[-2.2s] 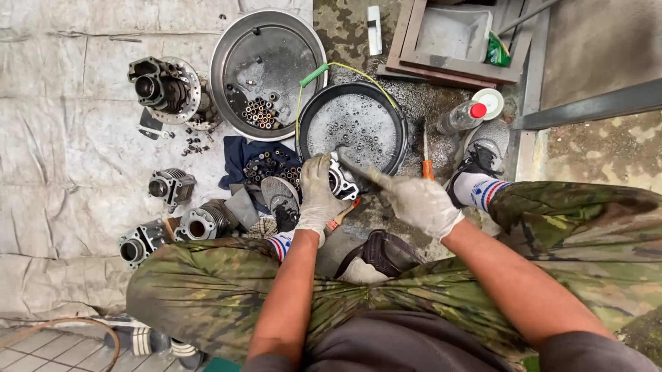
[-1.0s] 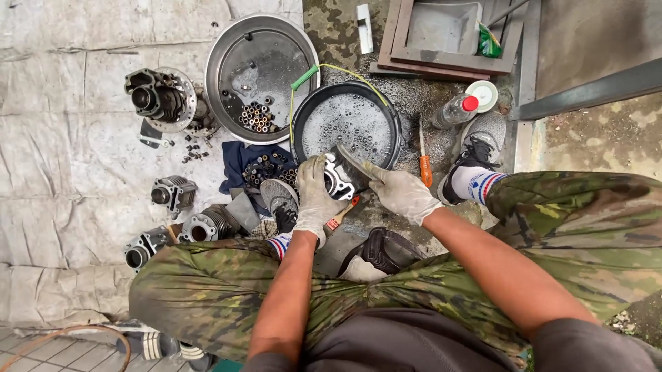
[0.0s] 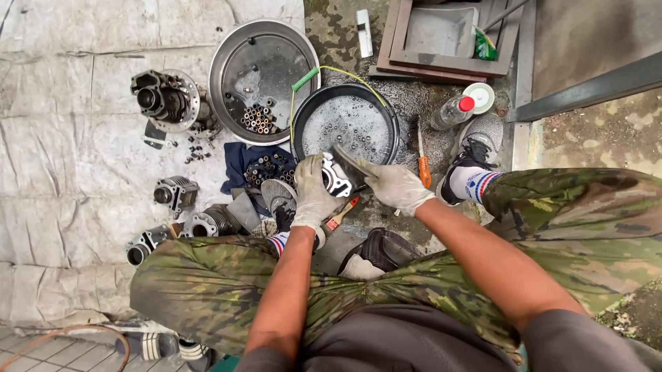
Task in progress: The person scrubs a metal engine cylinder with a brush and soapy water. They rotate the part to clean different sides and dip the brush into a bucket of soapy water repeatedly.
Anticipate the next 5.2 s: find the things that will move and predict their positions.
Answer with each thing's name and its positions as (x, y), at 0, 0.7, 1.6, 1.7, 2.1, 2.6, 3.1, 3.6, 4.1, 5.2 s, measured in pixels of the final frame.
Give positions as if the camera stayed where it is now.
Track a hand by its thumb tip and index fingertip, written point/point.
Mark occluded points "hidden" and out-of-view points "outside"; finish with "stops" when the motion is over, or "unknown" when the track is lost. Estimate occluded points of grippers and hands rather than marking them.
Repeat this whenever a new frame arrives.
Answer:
left hand: (342, 200)/(320, 159) (328, 167)/(315, 158) (326, 173)/(314, 156) (327, 172)/(318, 155) (328, 172)/(321, 158) (326, 168)/(319, 157) (325, 170)/(319, 158) (327, 170)/(322, 157) (328, 170)/(323, 158) (346, 207)/(325, 145)

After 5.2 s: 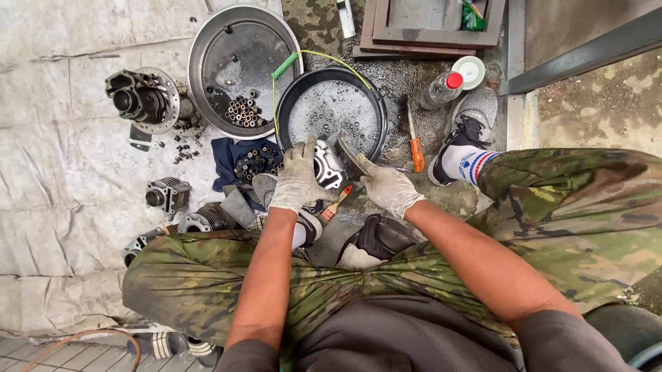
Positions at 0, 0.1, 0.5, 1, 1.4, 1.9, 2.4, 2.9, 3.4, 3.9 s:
finned metal engine cylinder: (324, 165) (325, 163) (326, 148) (335, 138) (328, 138) (319, 157) (323, 158) (330, 166) (323, 168) (323, 167)
wire brush with orange handle: (358, 161) (359, 160) (416, 112) (418, 100) (398, 113) (368, 148) (371, 151) (361, 148) (374, 147) (371, 176)
left hand: (337, 199)/(311, 138) (335, 194)/(310, 141) (336, 175)/(311, 129) (353, 147)/(321, 120) (338, 141)/(303, 124) (334, 163)/(288, 146) (340, 170)/(295, 145) (325, 161)/(310, 164) (340, 178)/(293, 158) (346, 171)/(294, 154)
right hand: (362, 180)/(359, 165) (363, 179)/(361, 165) (428, 155)/(427, 112) (434, 150)/(434, 116) (417, 159)/(414, 119) (385, 181)/(379, 149) (382, 175)/(379, 156) (359, 169)/(363, 154) (377, 168)/(374, 153) (382, 196)/(376, 183)

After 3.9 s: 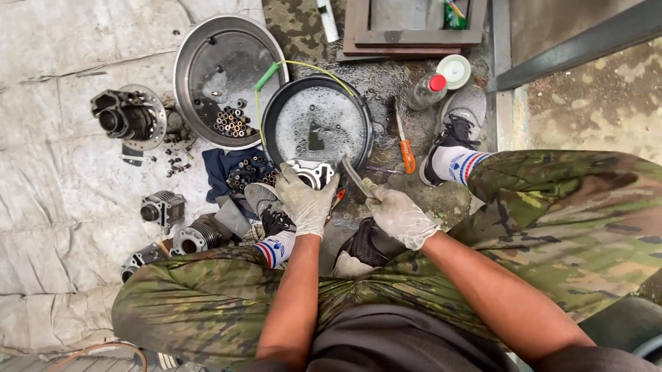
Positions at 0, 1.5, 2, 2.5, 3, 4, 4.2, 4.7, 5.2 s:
wire brush with orange handle: (359, 183) (353, 175) (351, 174) (355, 170) (356, 169) (338, 179) (345, 170) (355, 167) (351, 171)
left hand: (335, 179)/(282, 164) (307, 176)/(289, 166) (307, 174)/(290, 164) (308, 173)/(292, 164) (307, 175)/(292, 167) (285, 180)/(273, 174) (293, 180)/(280, 173) (305, 176)/(293, 166) (304, 173)/(293, 164)
right hand: (371, 203)/(365, 190) (360, 202)/(355, 187) (358, 201)/(350, 184) (360, 190)/(355, 176) (365, 187)/(361, 174) (353, 209)/(341, 185) (358, 197)/(351, 171) (363, 190)/(358, 171) (363, 196)/(353, 183)

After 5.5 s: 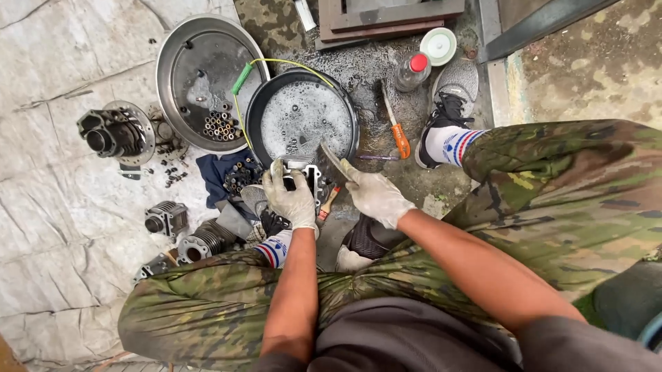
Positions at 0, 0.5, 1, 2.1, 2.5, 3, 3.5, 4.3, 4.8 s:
finned metal engine cylinder: (299, 181) (299, 181) (299, 180) (307, 154) (316, 143) (297, 138) (292, 166) (310, 174) (317, 157)
wire brush with orange handle: (339, 166) (344, 170) (343, 163) (375, 94) (376, 73) (370, 91) (365, 108) (357, 120) (349, 137)
left hand: (291, 174)/(280, 166) (292, 174)/(280, 166) (293, 170)/(280, 163) (323, 163)/(285, 127) (328, 138)/(292, 108) (283, 136)/(289, 139) (281, 176)/(287, 167) (306, 183)/(296, 168) (356, 187)/(267, 148)
right hand: (351, 191)/(345, 177) (353, 199)/(347, 185) (354, 186)/(349, 171) (409, 154)/(395, 94) (405, 135)/(399, 74) (395, 141)/(384, 87) (394, 153)/(383, 109) (362, 147)/(362, 122) (347, 132)/(349, 133)

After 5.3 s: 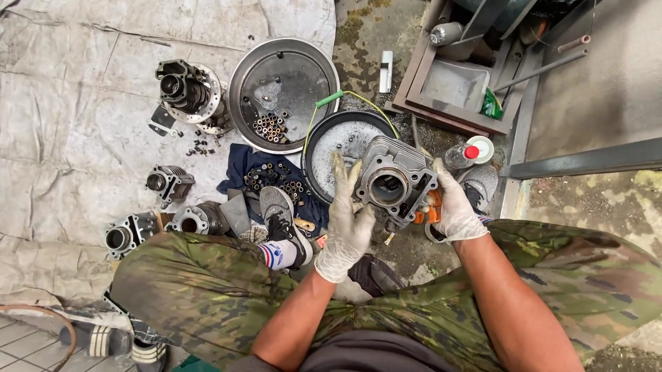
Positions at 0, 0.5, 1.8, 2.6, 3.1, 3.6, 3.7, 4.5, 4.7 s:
finned metal engine cylinder: (396, 181) (372, 190) (354, 198) (340, 201) (332, 195) (334, 193) (332, 194) (326, 204) (330, 203)
wire brush with orange handle: (421, 155) (402, 161) (385, 182) (369, 180) (358, 191) (349, 165) (351, 175) (351, 197) (354, 200)
left hand: (377, 204)/(342, 153) (383, 199)/(341, 158) (318, 175)/(334, 185) (340, 195)/(323, 191) (324, 195)/(314, 201) (322, 190)/(307, 185) (320, 191)/(306, 185) (314, 197)/(305, 193) (320, 201)/(307, 194)
right hand: (441, 156)/(426, 174) (410, 164)/(403, 172) (371, 194)/(387, 176) (359, 192)/(369, 181) (366, 226)/(362, 193) (353, 192)/(349, 164) (356, 202)/(353, 171) (371, 228)/(363, 197) (375, 246)/(364, 211)

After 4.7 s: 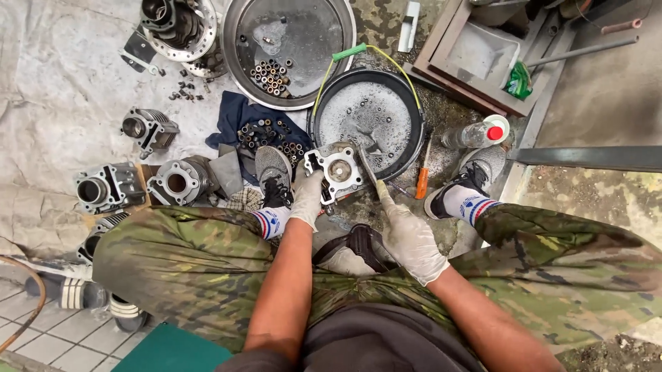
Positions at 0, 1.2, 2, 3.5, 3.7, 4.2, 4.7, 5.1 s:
finned metal engine cylinder: (334, 172) (344, 161) (345, 157) (328, 168) (335, 161) (335, 160) (332, 157) (337, 150)
wire brush with orange handle: (372, 176) (358, 169) (357, 155) (350, 146) (352, 162) (353, 174) (360, 154) (380, 153)
left hand: (324, 169)/(309, 159) (327, 158)/(314, 150) (331, 155)/(320, 148) (318, 168)/(302, 158) (320, 159)/(308, 153) (321, 165)/(309, 155) (325, 162)/(307, 154) (329, 168)/(317, 164)
right hand: (391, 227)/(382, 189) (375, 215)/(363, 171) (364, 193)/(353, 155) (350, 179)/(344, 145) (364, 208)/(353, 161) (370, 206)/(353, 164) (372, 190)/(361, 155) (388, 191)/(388, 153)

